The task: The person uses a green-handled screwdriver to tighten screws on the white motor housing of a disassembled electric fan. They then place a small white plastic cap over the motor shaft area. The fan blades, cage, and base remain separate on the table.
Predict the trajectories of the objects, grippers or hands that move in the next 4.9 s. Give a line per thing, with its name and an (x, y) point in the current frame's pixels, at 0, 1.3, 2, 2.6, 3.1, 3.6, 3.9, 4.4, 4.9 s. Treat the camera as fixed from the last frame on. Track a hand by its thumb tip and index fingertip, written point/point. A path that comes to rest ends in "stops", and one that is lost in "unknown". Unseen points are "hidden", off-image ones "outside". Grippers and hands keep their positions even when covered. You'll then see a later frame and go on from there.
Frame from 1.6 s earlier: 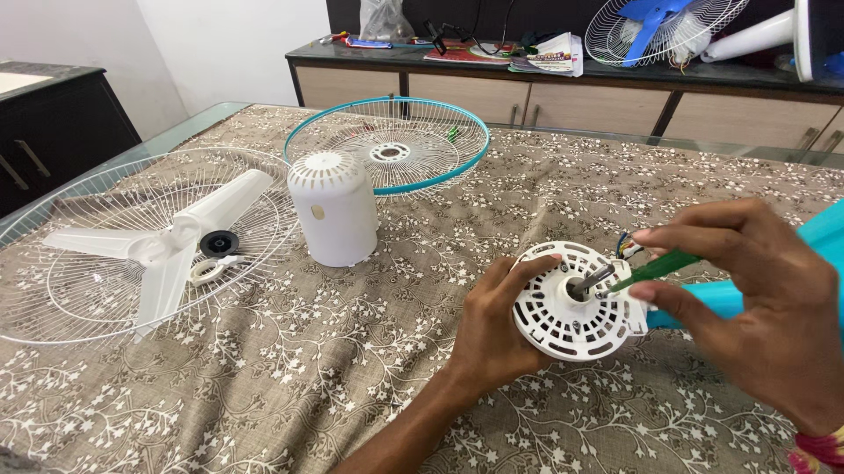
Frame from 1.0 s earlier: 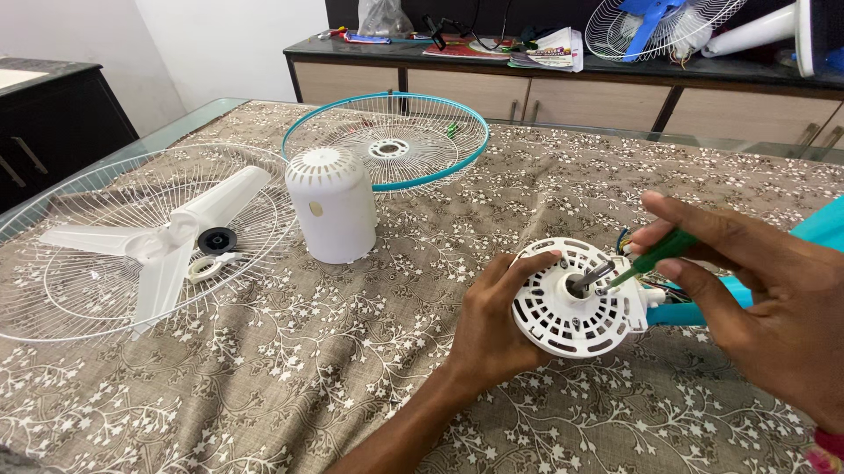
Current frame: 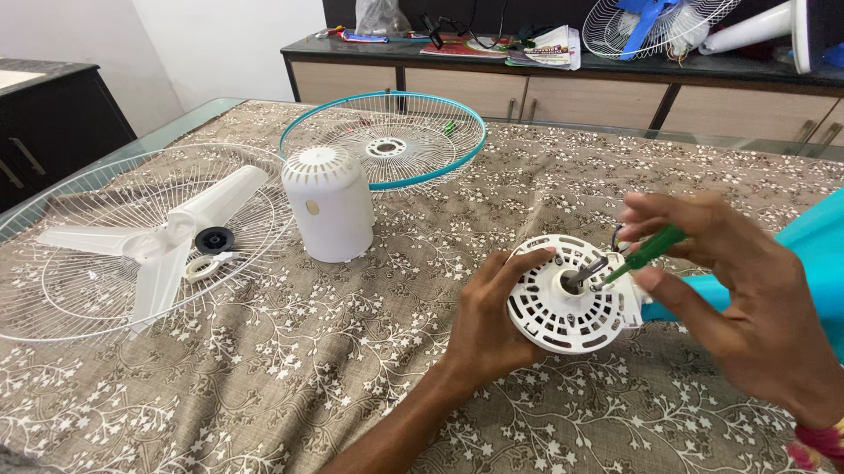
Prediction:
green-handled screwdriver: (642, 255) (680, 263) (629, 282) (619, 280) (642, 288) (651, 225) (662, 208) (636, 240) (641, 240)
right hand: (648, 274)/(634, 206) (678, 247)/(683, 210) (596, 294)/(618, 277) (595, 291)/(625, 284) (599, 303)/(614, 283) (636, 247)/(612, 235) (692, 176)/(685, 168) (650, 223)/(643, 215) (634, 254)/(621, 210)

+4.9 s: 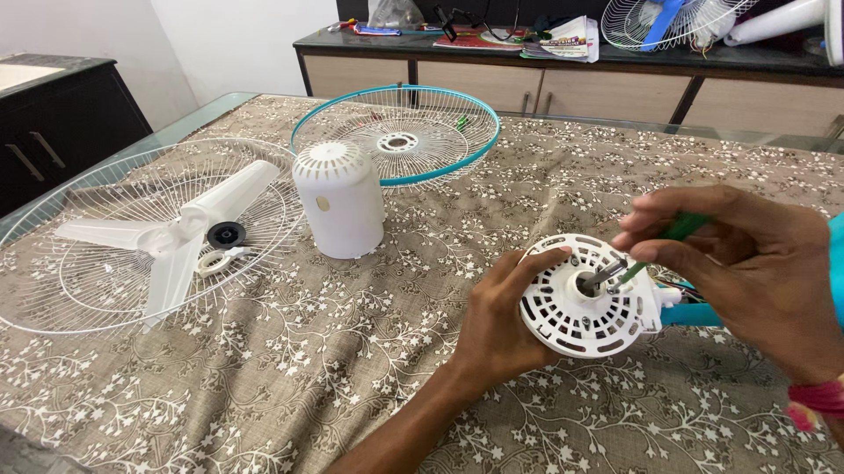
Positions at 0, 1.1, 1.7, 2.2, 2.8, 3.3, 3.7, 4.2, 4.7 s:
green-handled screwdriver: (663, 242) (669, 261) (649, 263) (671, 258) (667, 249) (638, 221) (629, 228) (624, 223) (629, 229)
right hand: (656, 256)/(643, 210) (663, 288)/(664, 205) (671, 257)/(665, 212) (656, 263)/(665, 221) (666, 236)/(685, 216) (650, 214)/(651, 161) (637, 223)/(638, 168) (650, 215)/(631, 153) (612, 226)/(625, 207)

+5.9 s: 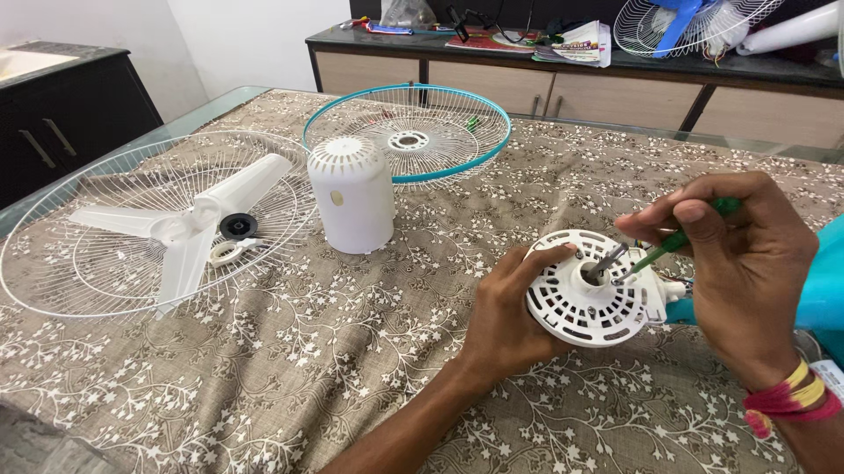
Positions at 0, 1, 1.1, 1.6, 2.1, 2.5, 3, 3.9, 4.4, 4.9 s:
green-handled screwdriver: (673, 244) (654, 245) (654, 246) (650, 243) (661, 241) (711, 260) (706, 273) (682, 306) (674, 294) (672, 303)
right hand: (680, 208)/(677, 198) (657, 228)/(639, 192) (654, 234)/(642, 187) (661, 241)/(647, 195) (683, 231)/(677, 200) (744, 258)/(754, 233) (740, 277)/(751, 252) (717, 316)/(689, 297) (693, 307)/(685, 297) (683, 319)/(684, 304)

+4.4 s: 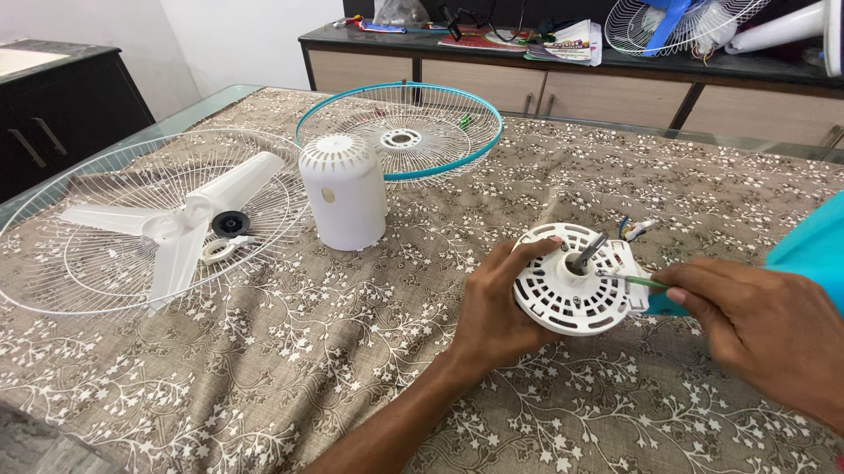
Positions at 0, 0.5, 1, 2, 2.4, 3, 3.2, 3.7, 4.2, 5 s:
green-handled screwdriver: (655, 284) (653, 293) (672, 298) (664, 256) (660, 250) (657, 241) (653, 236) (656, 236) (649, 240) (648, 239)
right hand: (673, 297)/(666, 287) (663, 309)/(665, 294) (665, 316)/(667, 291) (667, 280)/(645, 252) (647, 273)/(640, 234) (646, 248)/(658, 210) (661, 243)/(662, 203) (636, 249)/(653, 214) (648, 252)/(638, 241) (663, 232)/(661, 185)

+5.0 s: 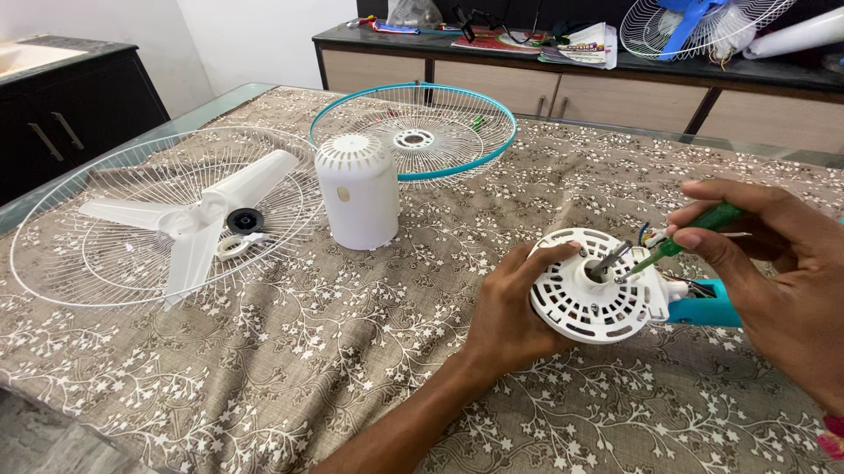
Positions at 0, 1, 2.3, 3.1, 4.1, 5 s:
left hand: (586, 329)/(574, 252) (584, 331)/(573, 254) (584, 330)/(572, 255) (585, 332)/(573, 253) (576, 325)/(591, 252) (577, 329)/(588, 254)
right hand: (687, 239)/(685, 191) (675, 247)/(673, 185) (682, 239)/(702, 196) (692, 231)/(698, 189) (691, 231)/(706, 190) (678, 238)/(667, 186)

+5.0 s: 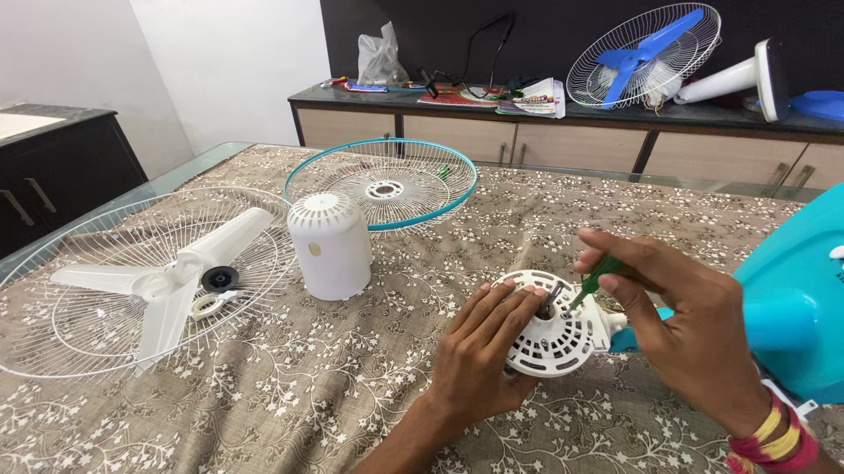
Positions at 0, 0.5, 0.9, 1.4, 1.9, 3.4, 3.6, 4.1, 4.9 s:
green-handled screwdriver: (593, 280) (607, 279) (600, 282) (605, 280) (599, 284) (617, 308) (620, 301) (608, 310) (601, 308)
left hand: (538, 365)/(538, 294) (540, 363)/(539, 296) (537, 365)/(563, 329) (538, 363)/(563, 331) (540, 361)/(564, 330) (584, 367)/(553, 314) (581, 360)/(555, 303) (535, 337)/(573, 281) (542, 353)/(544, 314)
right hand: (604, 279)/(589, 235) (620, 272)/(611, 221) (606, 286)/(599, 224) (621, 280)/(606, 242) (598, 295)/(600, 273) (573, 340)/(590, 294) (576, 342)/(590, 307) (564, 355)/(595, 326) (566, 353)/(587, 322)

